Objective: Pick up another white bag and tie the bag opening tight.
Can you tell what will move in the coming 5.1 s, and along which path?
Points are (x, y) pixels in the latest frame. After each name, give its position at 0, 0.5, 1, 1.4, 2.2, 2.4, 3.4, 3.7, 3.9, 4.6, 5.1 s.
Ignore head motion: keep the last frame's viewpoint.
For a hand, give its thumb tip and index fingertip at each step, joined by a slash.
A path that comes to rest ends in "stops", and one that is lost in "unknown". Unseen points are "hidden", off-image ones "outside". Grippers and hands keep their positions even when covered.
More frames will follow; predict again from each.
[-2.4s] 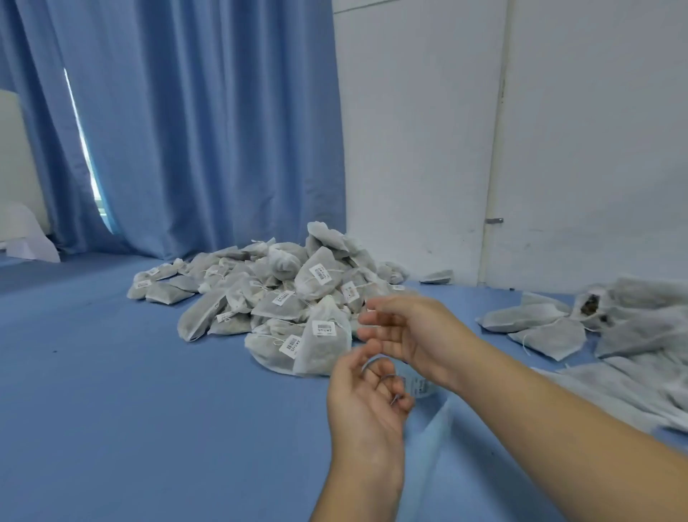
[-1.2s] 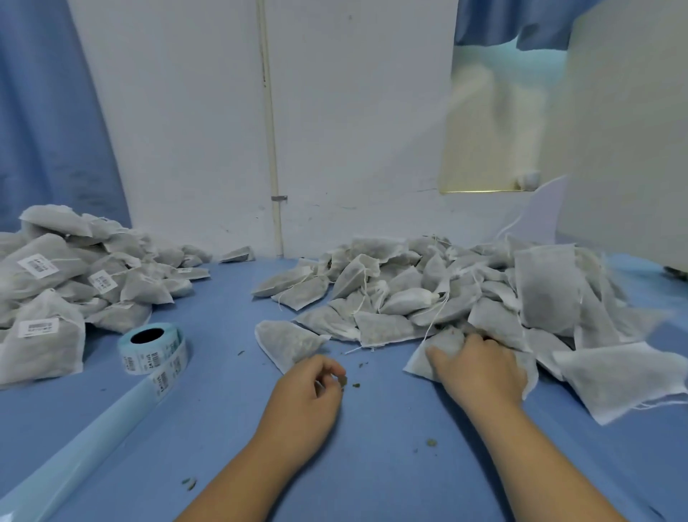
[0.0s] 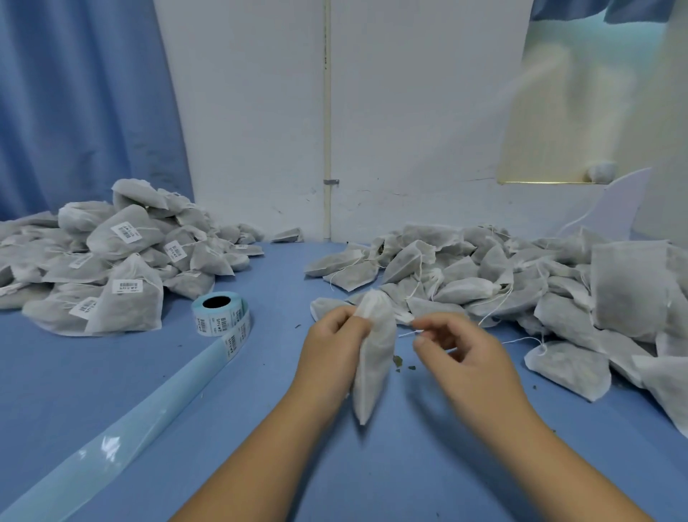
white drawstring bag: (372, 353) (383, 360) (397, 377) (412, 358) (397, 370) (397, 377) (396, 415) (398, 421) (398, 432) (371, 395) (412, 372)
left hand: (370, 322)/(378, 328) (371, 295)/(404, 317) (411, 313)/(422, 342) (415, 365)/(413, 364) (440, 359)/(401, 382) (429, 349)/(420, 366) (434, 344)/(444, 369) (446, 352)/(441, 388) (451, 361)/(437, 404) (382, 300)/(400, 295) (443, 356)/(455, 376)
right hand: (414, 342)/(408, 327) (382, 358)/(391, 309) (407, 343)/(413, 316) (429, 326)/(417, 330) (440, 329)/(435, 309) (440, 328)/(437, 308) (433, 328)/(437, 318) (441, 324)/(444, 314) (449, 320)/(453, 311) (412, 337)/(403, 327) (448, 313)/(451, 300)

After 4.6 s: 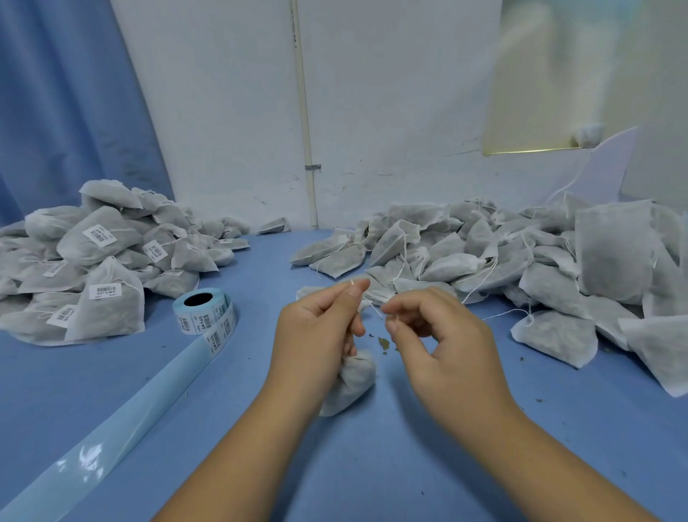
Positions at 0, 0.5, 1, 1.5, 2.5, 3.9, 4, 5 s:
white drawstring bag: (349, 382) (389, 356) (360, 393) (361, 396) (350, 409) (358, 423) (360, 422) (373, 411)
left hand: (357, 284)/(374, 278) (420, 337)/(433, 356) (385, 324)/(393, 344) (390, 329)/(388, 349) (407, 351)/(413, 374) (419, 354)/(417, 369) (420, 352)/(417, 367) (399, 323)/(402, 345)
right hand: (388, 320)/(378, 310) (422, 292)/(421, 278) (404, 308)/(403, 296) (390, 329)/(389, 340) (416, 367)/(410, 373) (426, 367)/(418, 375) (424, 365)/(418, 374) (415, 327)/(416, 329)

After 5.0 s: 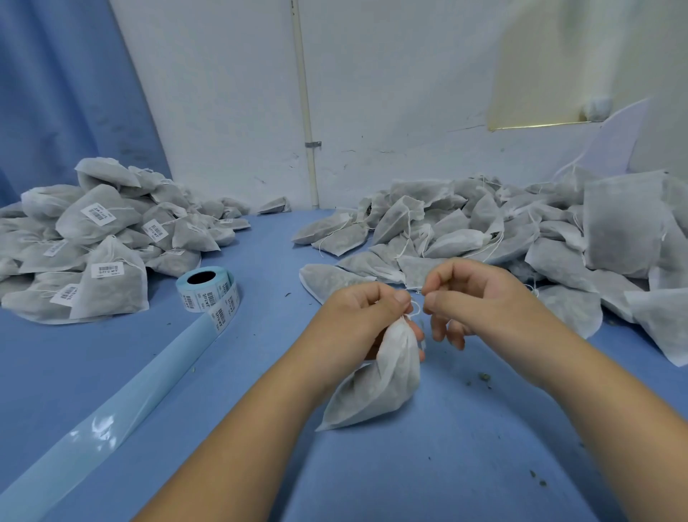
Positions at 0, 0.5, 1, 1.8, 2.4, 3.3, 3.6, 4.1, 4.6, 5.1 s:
white drawstring bag: (381, 381) (373, 382) (362, 386) (340, 392) (341, 392) (343, 389) (333, 389) (317, 389) (353, 387) (387, 363)
left hand: (406, 295)/(409, 317) (409, 294)/(412, 318) (408, 306)/(402, 328) (407, 330)/(412, 337) (407, 318)/(406, 334) (404, 296)/(396, 318) (401, 300)/(394, 319) (396, 307)/(393, 326) (381, 358)/(410, 357) (389, 315)/(386, 323)
right hand: (422, 299)/(424, 301) (412, 303)/(412, 293) (404, 315)/(406, 331) (410, 338)/(415, 346) (405, 320)/(408, 335) (400, 306)/(400, 320) (414, 300)/(411, 311) (433, 292)/(432, 299) (473, 272)/(471, 287) (418, 298)/(421, 307)

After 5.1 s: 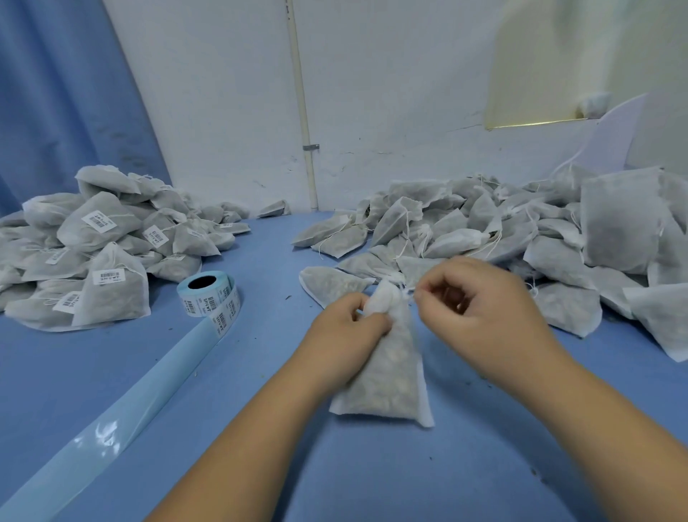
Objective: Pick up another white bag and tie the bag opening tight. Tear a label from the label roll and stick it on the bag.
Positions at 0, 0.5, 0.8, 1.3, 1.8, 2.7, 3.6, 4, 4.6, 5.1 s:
white drawstring bag: (387, 364) (392, 351) (383, 336) (146, 298) (140, 344) (154, 349) (181, 359) (180, 355) (191, 362) (188, 350)
white barcode label: (219, 323) (219, 323) (219, 323) hidden hidden hidden hidden hidden hidden (253, 306)
left hand: (388, 316)/(385, 324) (392, 300)/(390, 315) (382, 308)/(386, 301) (139, 281)/(149, 273) (157, 326)/(171, 317) (168, 332)/(194, 321) (184, 335)/(203, 322) (176, 333)/(195, 316) (184, 337)/(206, 332) (180, 331)/(189, 323)
right hand: (416, 299)/(419, 307) (398, 327)/(391, 328) (399, 314)/(377, 311) (330, 356)/(306, 356) (225, 314)/(220, 312) (228, 324)/(224, 326) (225, 320)/(225, 328) (223, 320)/(214, 324) (229, 318)/(226, 327) (274, 304)/(278, 313)

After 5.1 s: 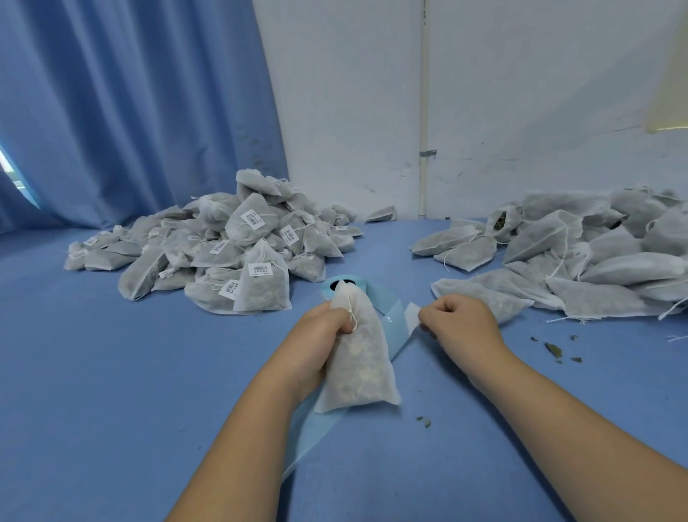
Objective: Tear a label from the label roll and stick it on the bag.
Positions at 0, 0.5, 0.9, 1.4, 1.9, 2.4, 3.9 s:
white drawstring bag: (358, 353) (413, 366) (415, 369) (421, 371) (424, 370) (428, 369) (438, 374)
white barcode label: (412, 316) (470, 305) (442, 320) (430, 328) (423, 322) (422, 329) (425, 330)
left hand: (352, 333)/(357, 327) (411, 342)/(417, 341) (420, 343)/(425, 337) (425, 345)/(418, 343) (435, 336)/(425, 341) (410, 337)/(427, 335) (450, 334)/(443, 338)
right hand: (424, 317)/(426, 326) (493, 312)/(487, 318) (464, 323)/(472, 338) (455, 331)/(464, 338) (444, 343)/(435, 337) (447, 346)/(434, 335) (438, 321)/(445, 354)

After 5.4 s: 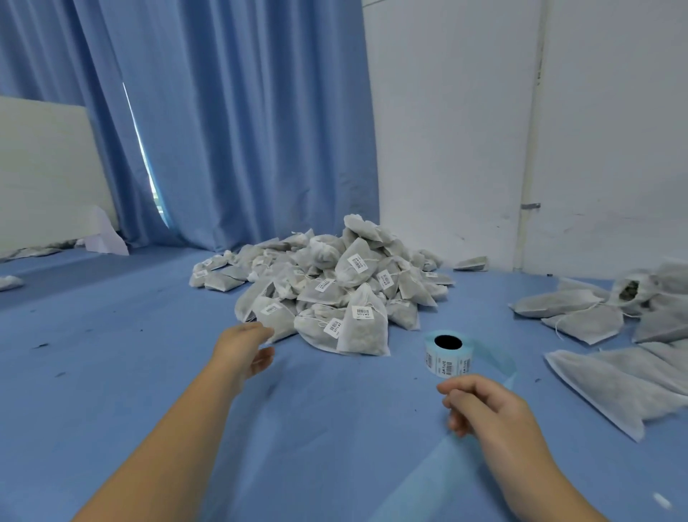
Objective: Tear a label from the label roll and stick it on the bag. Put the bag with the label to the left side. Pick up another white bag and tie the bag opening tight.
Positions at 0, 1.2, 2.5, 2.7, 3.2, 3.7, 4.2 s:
left hand: (275, 333)/(267, 328) outside outside outside outside outside outside
right hand: (447, 397)/(436, 397) outside outside outside outside outside outside

